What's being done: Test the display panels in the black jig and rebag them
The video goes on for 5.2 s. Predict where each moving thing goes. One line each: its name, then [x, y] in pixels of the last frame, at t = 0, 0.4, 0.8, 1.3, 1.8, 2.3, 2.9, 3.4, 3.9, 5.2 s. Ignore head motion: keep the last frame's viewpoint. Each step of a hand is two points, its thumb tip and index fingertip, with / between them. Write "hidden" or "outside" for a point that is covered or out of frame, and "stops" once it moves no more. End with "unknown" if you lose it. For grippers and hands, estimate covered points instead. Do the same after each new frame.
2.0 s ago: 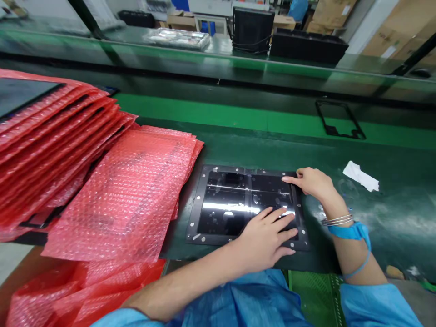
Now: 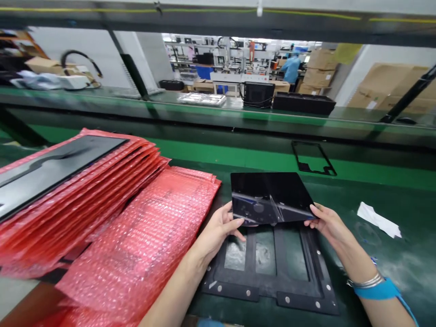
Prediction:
black glossy display panel: [271, 198] [202, 137] [228, 141] [197, 190] stops
black glossy display panel: hidden hidden hidden hidden hidden [167, 215] [167, 215] [170, 211] [170, 209] [245, 283]
thin black plastic frame: [313, 158] [313, 158] [313, 158] [288, 152] [284, 216] [272, 254] stops
red bubble wrap bag: [146, 241] [146, 241] [146, 241] [146, 241] [142, 236] [66, 321] outside stops
left hand: [250, 221]/[249, 206] [205, 197]/[218, 184] [222, 203]/[231, 197] [233, 209]/[237, 204] [171, 236]/[162, 219] outside outside/[58, 317] [153, 219]/[138, 210] [155, 207]/[139, 206] [235, 271]/[223, 248]
right hand: [307, 205]/[307, 209] [278, 150]/[286, 157] [269, 150]/[270, 154] [283, 156]/[288, 154] [319, 257]/[303, 241] [319, 295]/[296, 282] [312, 299]/[294, 280] [310, 307]/[293, 280] [307, 300]/[293, 275] [296, 275]/[291, 278]

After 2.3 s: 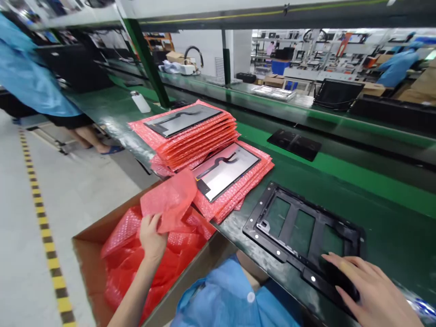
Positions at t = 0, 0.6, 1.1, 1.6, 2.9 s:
black glossy display panel: [227, 171] [227, 171] [229, 168] [229, 167] [277, 236]
red bubble wrap bag: [169, 200] [170, 236] stops
left hand: [164, 220]/[168, 216] [164, 206]/[165, 197] [222, 166]/[214, 157] [224, 159]/[214, 155] [282, 213]/[270, 202]
right hand: [348, 279]/[326, 259] [337, 280]/[323, 259] [333, 283]/[322, 258] [330, 281]/[322, 257] [330, 251]/[322, 253]

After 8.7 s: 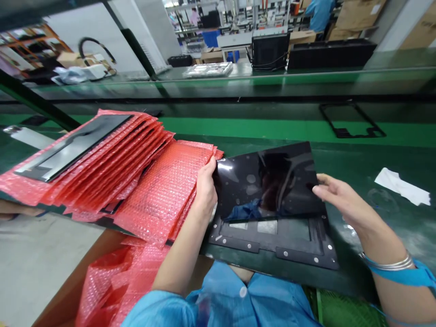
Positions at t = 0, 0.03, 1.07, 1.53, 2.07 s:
black glossy display panel: [267, 183] [264, 180] [226, 114] [248, 122] [227, 123]
thin black plastic frame: [352, 120] [352, 120] [352, 120] [352, 120] [290, 116]
left hand: [219, 155]/[222, 165] [216, 154]/[221, 164] [205, 156]/[214, 152] [220, 163]/[230, 164] [220, 165]/[226, 163]
right hand: [309, 187]/[309, 186] [306, 190]/[306, 187] [280, 128]/[286, 132] [286, 126]/[294, 125] [302, 126]/[310, 124]

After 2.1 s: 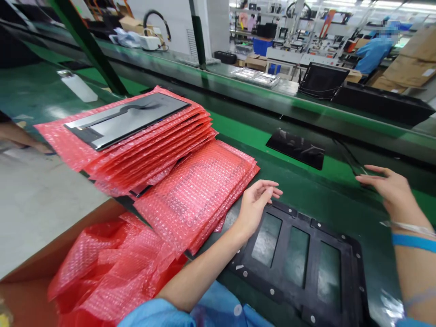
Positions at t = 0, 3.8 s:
thin black plastic frame: [351, 159] [331, 303]
left hand: [274, 188]/[277, 187] [212, 232]/[200, 208]

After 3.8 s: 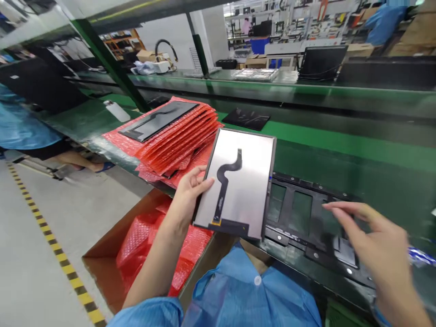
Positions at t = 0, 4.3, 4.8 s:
black glossy display panel: [236, 183] [304, 212] [304, 212]
left hand: [219, 180]/[210, 172] [265, 207]/[268, 199] [351, 274]/[351, 252]

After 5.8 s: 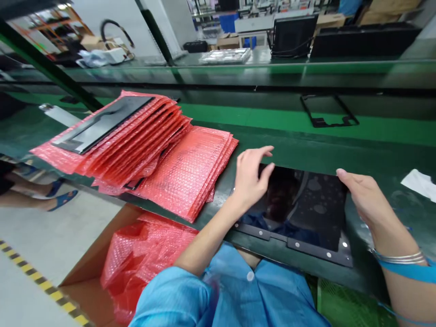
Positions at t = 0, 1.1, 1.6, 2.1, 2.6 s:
black glossy display panel: [296, 204] [280, 154] [193, 108] [205, 96] [190, 109]
thin black plastic frame: [328, 111] [328, 111] [328, 111] [328, 111] [277, 105]
left hand: [272, 165]/[273, 151] [256, 165]/[256, 167] [213, 148]/[230, 150] [218, 152]/[236, 156] [222, 153]/[235, 156]
right hand: [332, 172]/[340, 190] [329, 177]/[332, 178] [287, 127]/[294, 121] [254, 107]/[257, 108] [288, 119]/[294, 110]

